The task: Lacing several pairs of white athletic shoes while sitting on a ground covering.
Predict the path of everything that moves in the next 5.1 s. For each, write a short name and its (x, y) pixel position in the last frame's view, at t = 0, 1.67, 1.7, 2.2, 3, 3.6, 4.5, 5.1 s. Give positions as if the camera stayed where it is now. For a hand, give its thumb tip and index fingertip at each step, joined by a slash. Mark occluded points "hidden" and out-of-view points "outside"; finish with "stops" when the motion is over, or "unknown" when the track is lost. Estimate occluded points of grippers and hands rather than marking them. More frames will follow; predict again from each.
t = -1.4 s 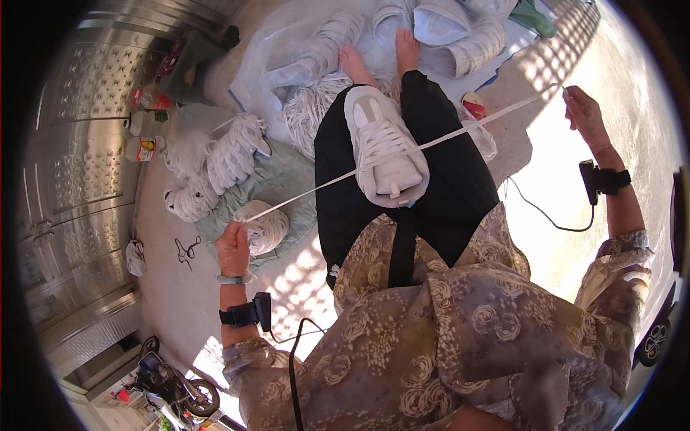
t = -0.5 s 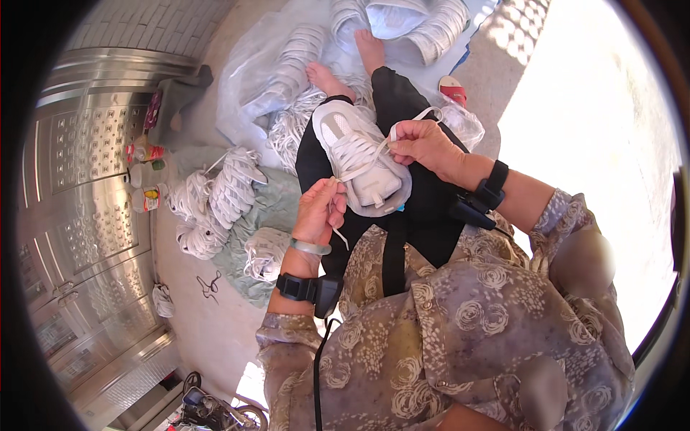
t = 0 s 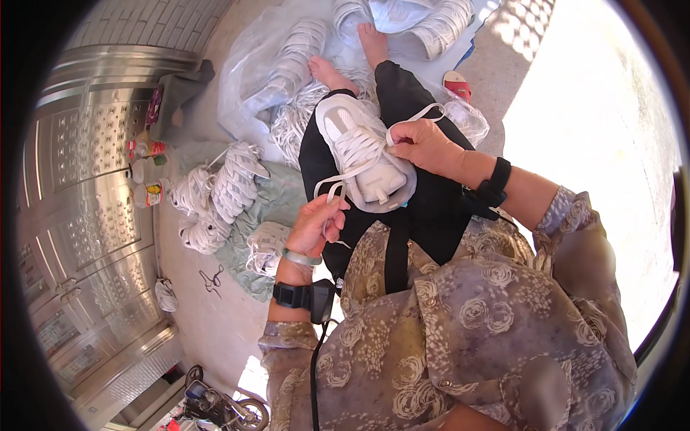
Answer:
white flat shoelace: (361, 157) (364, 150) (364, 150) (363, 147) (361, 146) (363, 145) (378, 155) (377, 144)
left hand: (333, 198)/(344, 205) (343, 169)/(349, 175) (344, 169)/(349, 175) (346, 163)/(349, 171) (352, 171)/(346, 175) (355, 168)/(356, 168) (347, 179)/(348, 183) (386, 169)/(385, 158)
right hand: (391, 148)/(401, 150) (377, 179)/(377, 184) (377, 178)/(376, 183) (375, 177)/(372, 179) (374, 177)/(369, 174) (372, 177)/(369, 180) (521, 152)/(524, 153) (400, 162)/(400, 151)

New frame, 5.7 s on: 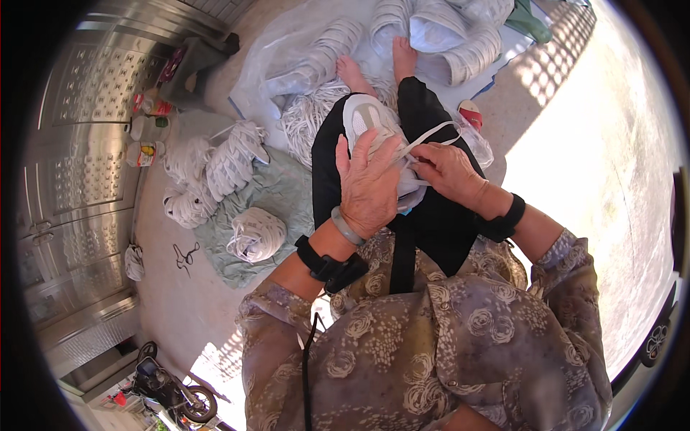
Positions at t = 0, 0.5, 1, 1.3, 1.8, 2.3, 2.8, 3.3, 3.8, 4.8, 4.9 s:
white flat shoelace: (403, 150) (381, 163) (382, 163) (384, 164) (385, 163) (392, 153) (391, 149) (390, 149) (393, 148) (389, 162) (390, 162)
left hand: (389, 181)/(388, 181) (302, 243)/(298, 237) (360, 196)/(360, 190) (360, 187)/(360, 186) (359, 180)/(358, 172) (404, 182)/(403, 180) (408, 181)/(405, 170) (406, 179)/(404, 167) (405, 174)/(403, 168) (354, 239)/(350, 234) (354, 206)/(348, 197)
right hand: (419, 167)/(414, 157) (415, 175)/(415, 151) (435, 191)/(439, 188) (467, 165)/(471, 165) (521, 120)/(523, 119) (436, 154)/(439, 172) (417, 149)/(418, 158) (411, 154)/(419, 161) (414, 149)/(422, 162) (420, 152)/(421, 152) (424, 151)/(426, 149)

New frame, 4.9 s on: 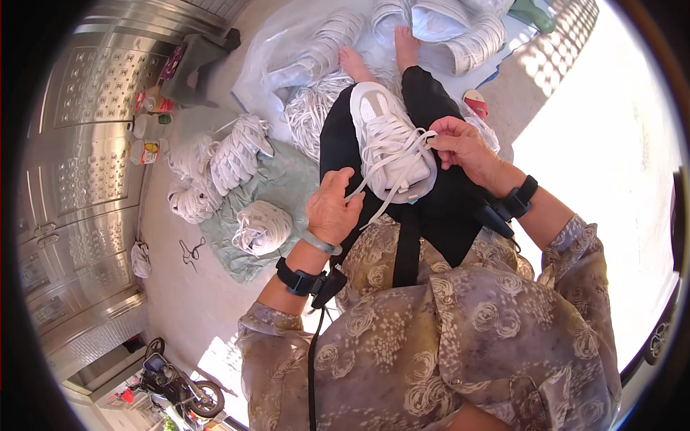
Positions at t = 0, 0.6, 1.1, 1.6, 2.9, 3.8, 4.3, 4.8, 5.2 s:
white flat shoelace: (395, 151) (390, 153) (389, 150) (392, 139) (405, 146) (399, 150) (401, 147) (402, 140) (404, 133)
left hand: (359, 196)/(353, 187) (322, 197)/(320, 196) (323, 176)/(327, 189) (377, 155)/(378, 154) (369, 158)/(371, 155) (373, 168)/(378, 171) (388, 191)/(374, 179) (391, 176)/(370, 166) (384, 179)/(377, 166)
right hand: (429, 139)/(431, 137) (408, 171)/(409, 174) (403, 179)/(403, 185) (401, 174)/(399, 177) (433, 170)/(433, 168) (463, 170)/(466, 173) (449, 147)/(458, 155) (432, 126)/(433, 136) (432, 139)/(439, 132)

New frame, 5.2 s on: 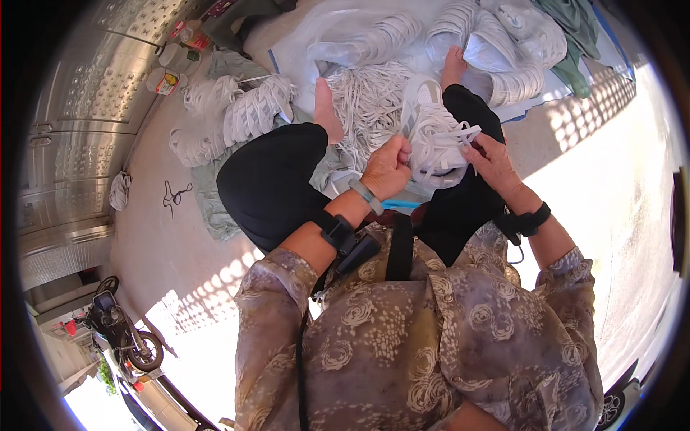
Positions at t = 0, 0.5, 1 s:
white sneaker uppers, nested together: (434, 136) (448, 134) (463, 132)
white flat shoelace: (440, 135) (465, 135) (482, 130)
left hand: (408, 169)/(406, 156) (407, 159)/(404, 170) (426, 151)/(420, 139)
right hand: (465, 147)/(470, 144) (495, 139)/(490, 148) (502, 142)/(496, 143)

